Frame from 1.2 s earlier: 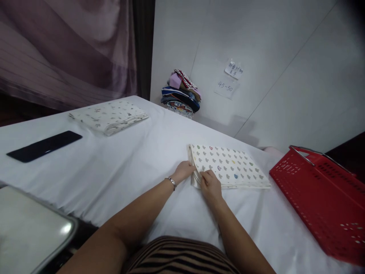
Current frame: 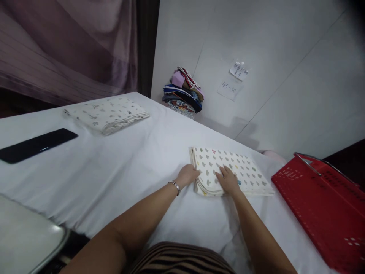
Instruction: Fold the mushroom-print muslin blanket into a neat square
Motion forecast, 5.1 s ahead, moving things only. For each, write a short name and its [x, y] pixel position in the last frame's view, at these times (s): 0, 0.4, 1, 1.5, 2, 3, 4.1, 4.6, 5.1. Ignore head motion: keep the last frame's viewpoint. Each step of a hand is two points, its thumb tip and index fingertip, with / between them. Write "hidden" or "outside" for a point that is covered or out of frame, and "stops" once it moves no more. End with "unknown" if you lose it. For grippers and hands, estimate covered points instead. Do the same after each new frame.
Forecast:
right hand: [216, 172]/[218, 166] [208, 171]/[210, 162] [200, 159]/[203, 151] [202, 157]/[204, 151] [230, 169]/[231, 165] [220, 171]/[217, 168] [202, 182]/[200, 183] [202, 178]/[200, 180] [202, 179]/[200, 180]

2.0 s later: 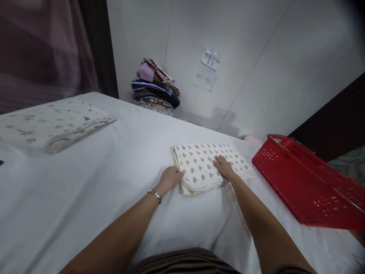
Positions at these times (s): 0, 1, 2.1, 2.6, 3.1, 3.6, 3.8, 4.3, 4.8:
left hand: [181, 173]/[180, 176] [183, 173]/[181, 178] [184, 172]/[181, 179] [183, 170]/[181, 177] [181, 174]/[179, 179] [182, 173]/[180, 177] [182, 172]/[180, 177] [178, 158]/[179, 162] [178, 150]/[177, 152]
right hand: [215, 162]/[216, 157] [205, 167]/[202, 164] [188, 182]/[186, 184] stops

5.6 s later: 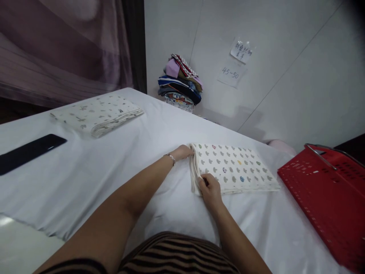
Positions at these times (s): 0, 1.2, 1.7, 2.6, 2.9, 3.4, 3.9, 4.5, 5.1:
left hand: [194, 155]/[190, 156] [200, 170]/[193, 176] [199, 169]/[194, 174] [196, 173]/[193, 174] [197, 172]/[193, 174] [195, 173]/[193, 173] [197, 173]/[193, 173] [194, 172]/[193, 174] [194, 168]/[191, 172]
right hand: [201, 179]/[199, 180] [198, 183]/[195, 181] [201, 189]/[198, 183] [204, 192]/[197, 187] [202, 162]/[196, 156] [190, 150]/[187, 144] [193, 151]/[194, 144] [192, 181]/[196, 167] [186, 182]/[195, 166]

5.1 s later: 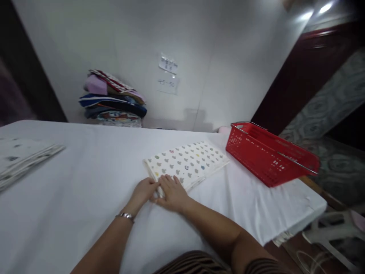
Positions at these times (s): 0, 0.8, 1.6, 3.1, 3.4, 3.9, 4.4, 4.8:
mushroom-print muslin blanket: [188, 162] [189, 163] [189, 162] [171, 164] stops
left hand: [159, 182]/[157, 188] [166, 186]/[166, 177] [170, 199]/[172, 193] [149, 182]/[149, 180] [173, 180]/[174, 181] [174, 180]/[173, 183] [177, 182]/[176, 182] [191, 181]/[191, 183]
right hand: [154, 200]/[158, 179] [191, 193]/[189, 178] unknown

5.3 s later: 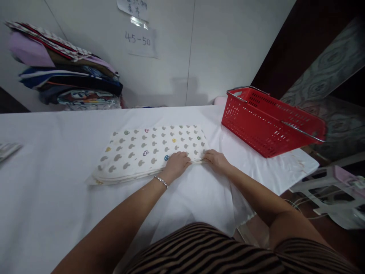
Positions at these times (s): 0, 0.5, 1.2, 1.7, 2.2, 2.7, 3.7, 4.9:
left hand: [191, 162]/[189, 164] [192, 161]/[190, 164] [193, 162]/[192, 163] [192, 162]/[191, 164] [192, 162]/[191, 164] [190, 165]/[191, 166] [120, 180]/[126, 179] [122, 182]/[126, 181]
right hand: [204, 159]/[203, 161] [206, 161]/[205, 162] [206, 162]/[203, 162] [209, 156]/[212, 160] [209, 156]/[212, 158] [202, 162]/[199, 153] [162, 171]/[158, 171] [141, 176]/[141, 178]

